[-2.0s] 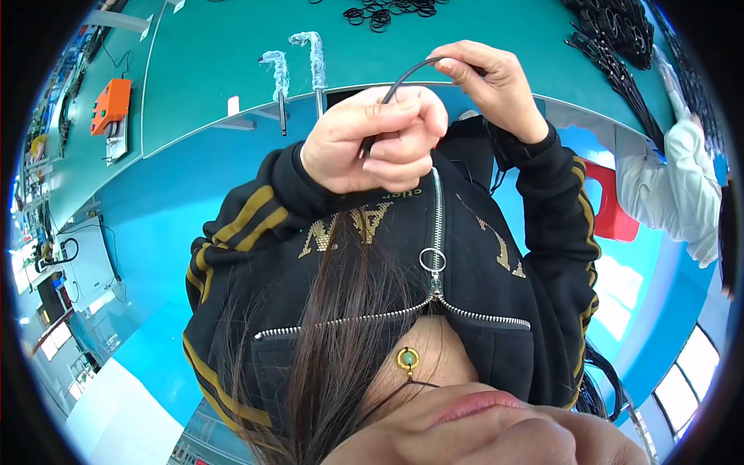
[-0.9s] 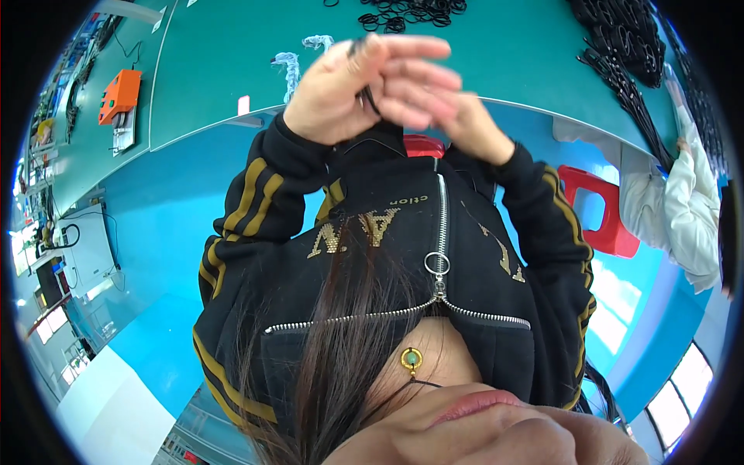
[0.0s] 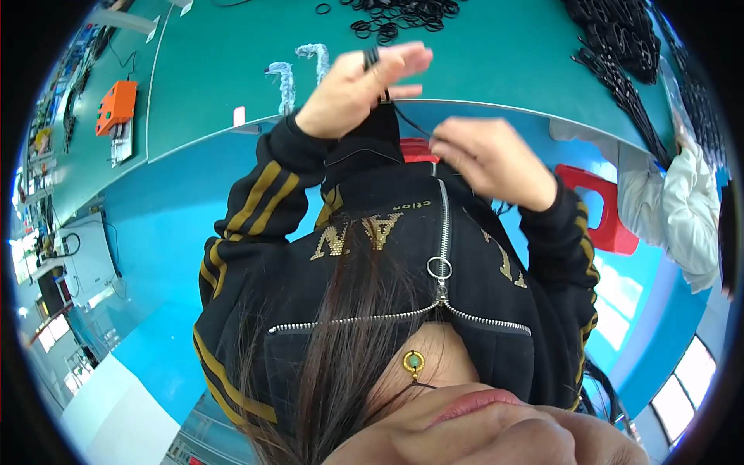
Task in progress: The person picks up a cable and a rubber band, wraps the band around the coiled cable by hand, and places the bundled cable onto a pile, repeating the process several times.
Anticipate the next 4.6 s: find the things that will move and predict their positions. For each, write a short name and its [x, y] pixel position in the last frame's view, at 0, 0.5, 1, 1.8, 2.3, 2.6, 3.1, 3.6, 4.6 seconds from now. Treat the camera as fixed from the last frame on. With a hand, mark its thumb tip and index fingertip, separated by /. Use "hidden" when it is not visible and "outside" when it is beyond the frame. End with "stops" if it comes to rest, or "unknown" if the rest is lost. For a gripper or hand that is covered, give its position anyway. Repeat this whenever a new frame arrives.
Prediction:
black cable: [379, 84] [368, 69] [375, 78] [369, 63] [404, 91] [413, 94] [438, 82] [430, 90] [326, 72]
left hand: [392, 52]/[426, 47] [369, 37]/[417, 31] [376, 44]/[402, 38] [385, 49]/[407, 33] [426, 100]/[445, 105] [432, 117]/[443, 121] [403, 76]/[405, 62] [434, 129]/[443, 123] [348, 94]/[361, 95]
right hand: [440, 143]/[437, 134] [435, 153]/[430, 144] [436, 130]/[434, 118] [453, 137]/[446, 126] [425, 77]/[400, 70] [413, 102]/[382, 85] [425, 62]/[407, 60] [407, 101]/[391, 84] [335, 41]/[332, 35]

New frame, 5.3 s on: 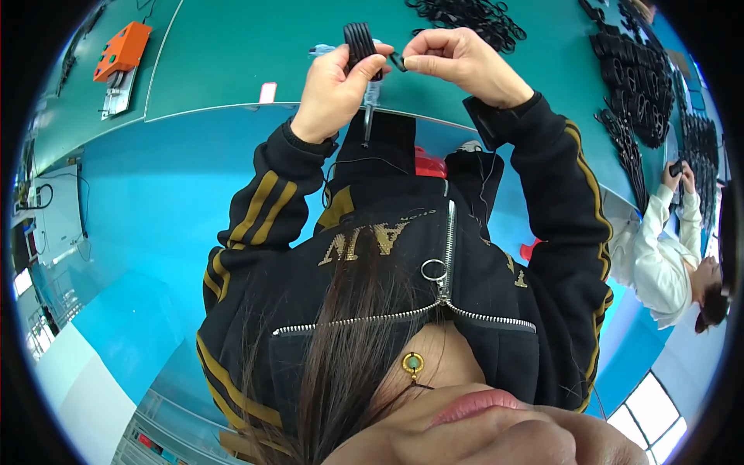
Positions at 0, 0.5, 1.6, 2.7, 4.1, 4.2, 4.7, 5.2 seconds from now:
black cable: [362, 49] [437, 78] [469, 104] [480, 110] [612, 100] [628, 102] [620, 96] hidden
black rubber band: [398, 62] [459, 110] [465, 106] [482, 108] hidden hidden hidden hidden
left hand: [378, 57]/[386, 55] [447, 97]/[448, 99] [477, 127]/[479, 128] [467, 114]/[464, 100] [478, 126]/[479, 116] [469, 128]/[470, 125] [458, 128]/[460, 127] [306, 192]/[301, 192]
right hand: [408, 62]/[404, 62] [477, 119]/[456, 102] [491, 102]/[480, 84] [492, 97]/[483, 88] [599, 98]/[608, 95] [626, 102]/[633, 105] [617, 100]/[629, 103] [539, 60]/[542, 52]

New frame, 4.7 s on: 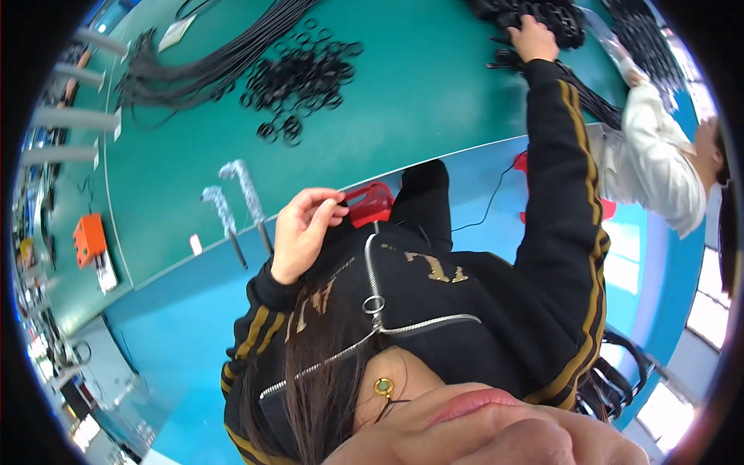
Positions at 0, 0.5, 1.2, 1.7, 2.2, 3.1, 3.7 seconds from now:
black cable: hidden hidden hidden hidden [291, 316] [274, 274] [265, 246]
left hand: [330, 200]/[337, 194] [290, 278]/[286, 279] [287, 275]/[291, 274] [129, 269]/[115, 263] [95, 138]/[96, 120] [261, 267]/[300, 299] [229, 236]/[298, 214]
right hand: [511, 26]/[524, 20] [380, 65]/[380, 52] [291, 21]/[295, 16] outside [698, 215]/[705, 188] [322, 236]/[315, 225] [320, 247]/[316, 239]

